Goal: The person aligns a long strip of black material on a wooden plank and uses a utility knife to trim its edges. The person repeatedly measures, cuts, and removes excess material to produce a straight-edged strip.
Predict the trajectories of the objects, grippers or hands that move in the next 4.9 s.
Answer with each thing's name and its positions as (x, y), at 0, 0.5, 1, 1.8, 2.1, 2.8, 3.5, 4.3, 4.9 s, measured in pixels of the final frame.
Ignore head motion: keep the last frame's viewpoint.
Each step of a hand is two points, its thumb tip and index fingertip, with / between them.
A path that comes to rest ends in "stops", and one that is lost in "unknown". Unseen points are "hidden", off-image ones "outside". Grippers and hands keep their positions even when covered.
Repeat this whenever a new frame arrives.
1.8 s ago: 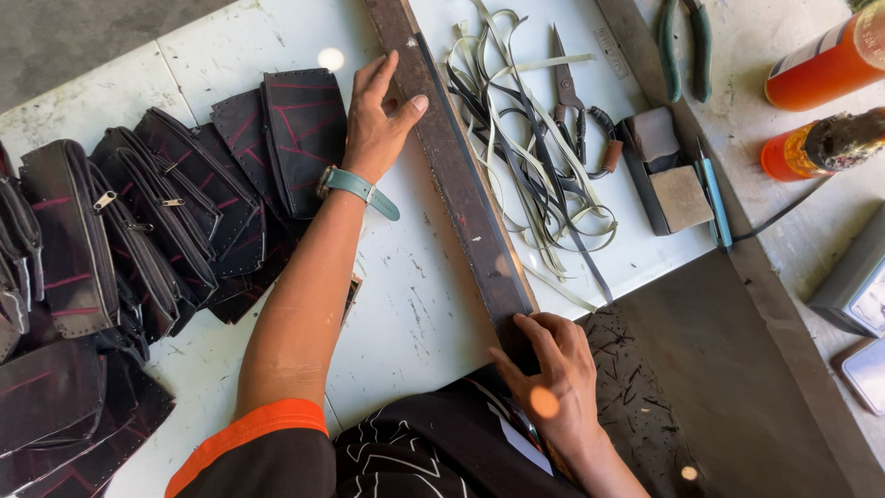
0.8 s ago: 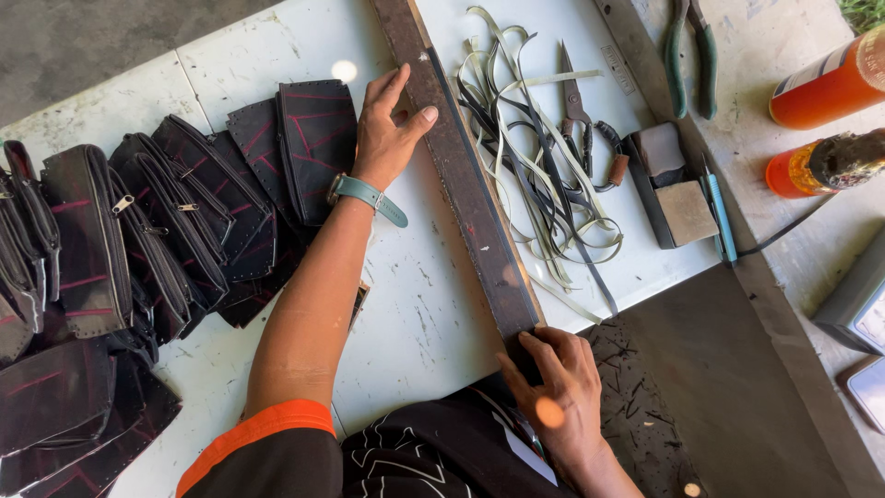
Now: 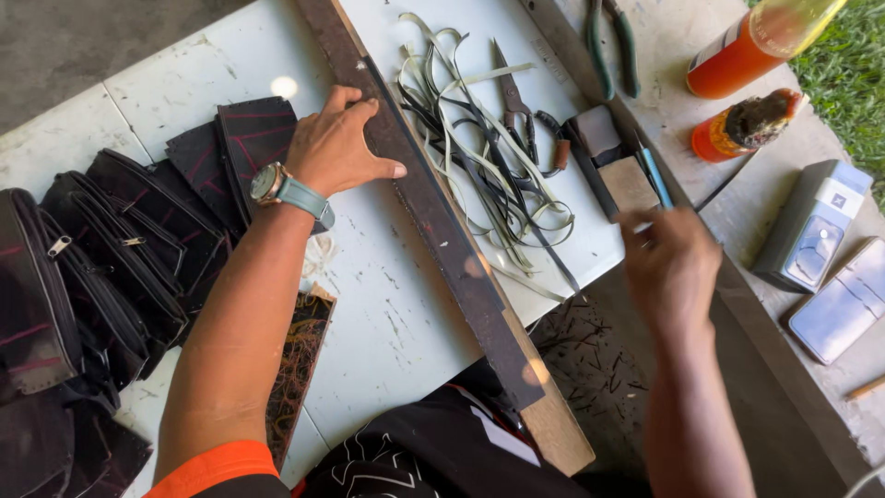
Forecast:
light blue utility knife: (655, 177) (655, 175) (671, 192) (585, 183) (428, 115) (365, 71) (379, 103) (409, 162) (453, 228)
left hand: (395, 171)/(366, 103) (394, 172)/(363, 99) (391, 173)/(360, 99) (390, 152)/(366, 99) (387, 165)/(348, 77) (385, 153)/(341, 67) (384, 159)/(343, 69) (421, 210)/(380, 144) (434, 225)/(410, 177)
right hand: (622, 229)/(624, 221) (656, 207)/(683, 184) (667, 221)/(687, 211) (582, 205)/(572, 207) (428, 124)/(447, 136) (367, 76)/(392, 80) (386, 122)/(409, 128) (413, 174)/(438, 182) (458, 237)/(481, 241)

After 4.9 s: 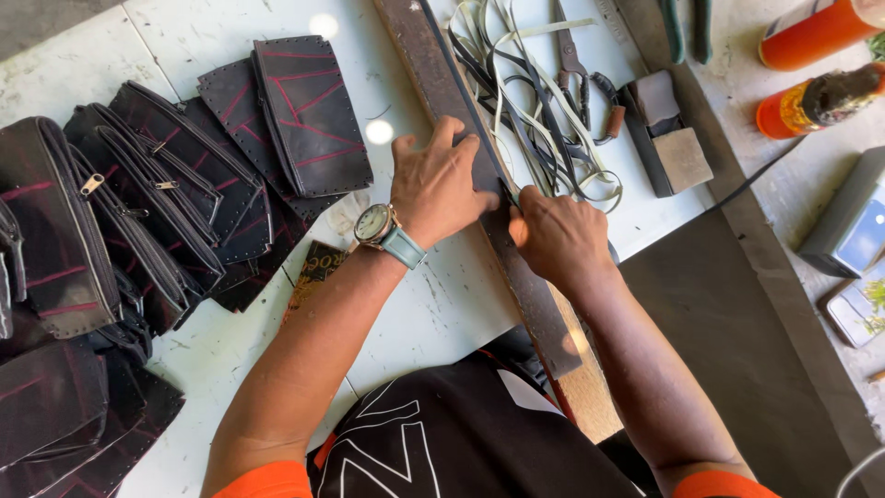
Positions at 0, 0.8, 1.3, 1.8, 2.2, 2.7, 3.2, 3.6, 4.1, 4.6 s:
light blue utility knife: (512, 202) (539, 268) (610, 320) (588, 292) (589, 288) (599, 298) (572, 328) (557, 329) (540, 339) (545, 336)
long dark metal straightedge: (478, 159) (478, 159) (478, 159) (478, 159) (478, 159) (478, 159) (477, 155) (451, 136) (445, 147) (456, 154)
long black strip of material: (488, 141) (488, 141) (488, 141) (488, 141) hidden hidden hidden (483, 139) (480, 162) (483, 155)
thin trimmed offcut strip: hidden hidden (503, 150) (482, 136) (522, 131) outside (539, 71) stops
left hand: (492, 197)/(474, 144) (482, 211)/(479, 132) (496, 213)/(490, 113) (424, 14)/(424, 10) (499, 4)/(499, 17) outside outside outside (398, 43)/outside (406, 55)/outside
right hand: (516, 212)/(537, 218) (540, 283)/(563, 294) (591, 319)/(608, 332) (548, 310)/(580, 295) (547, 312)/(586, 284) (550, 318)/(586, 303) (533, 350)/(574, 312) (534, 360)/(555, 300) (516, 369)/(538, 301) (522, 363)/(544, 298)

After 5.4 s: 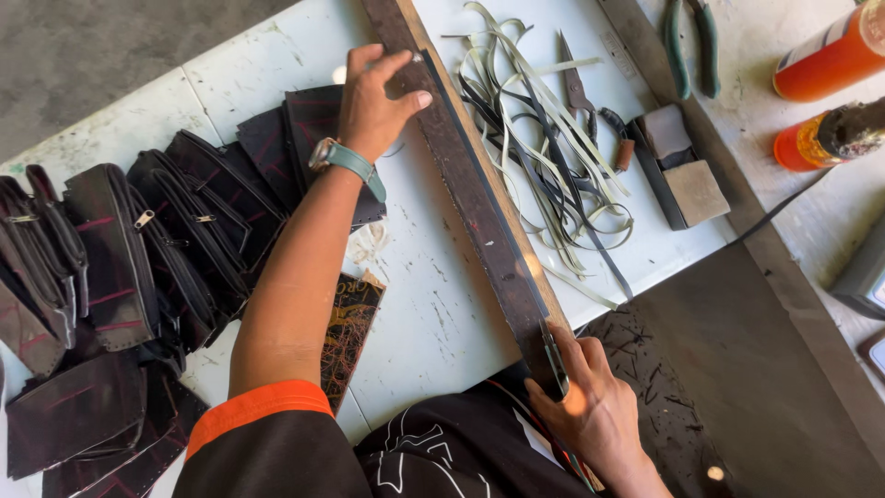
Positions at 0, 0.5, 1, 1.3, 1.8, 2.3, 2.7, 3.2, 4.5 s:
light blue utility knife: (555, 360) (535, 182) (434, 56) (425, 52) (427, 72) (452, 124) (471, 159) (473, 164) (519, 252)
long dark metal straightedge: (465, 187) (468, 189) (484, 198) stops
long black strip of material: (484, 183) (454, 156) stops
left hand: (426, 99)/(406, 55) (437, 123)/(408, 55) (436, 136)/(405, 56) (436, 132)/(408, 61) (432, 137)/(405, 60) (442, 136)/(408, 55) (444, 132)/(427, 96) (472, 208)/(446, 144) (475, 207)/(474, 184)
right hand: (531, 385)/(554, 319) (531, 199)/(544, 172) (434, 61)/(456, 70) (429, 61)/(453, 68) (432, 88)/(451, 88) (453, 130)/(475, 136) (472, 168)/(493, 173) (472, 174)/(495, 181) (516, 264)/(538, 257)

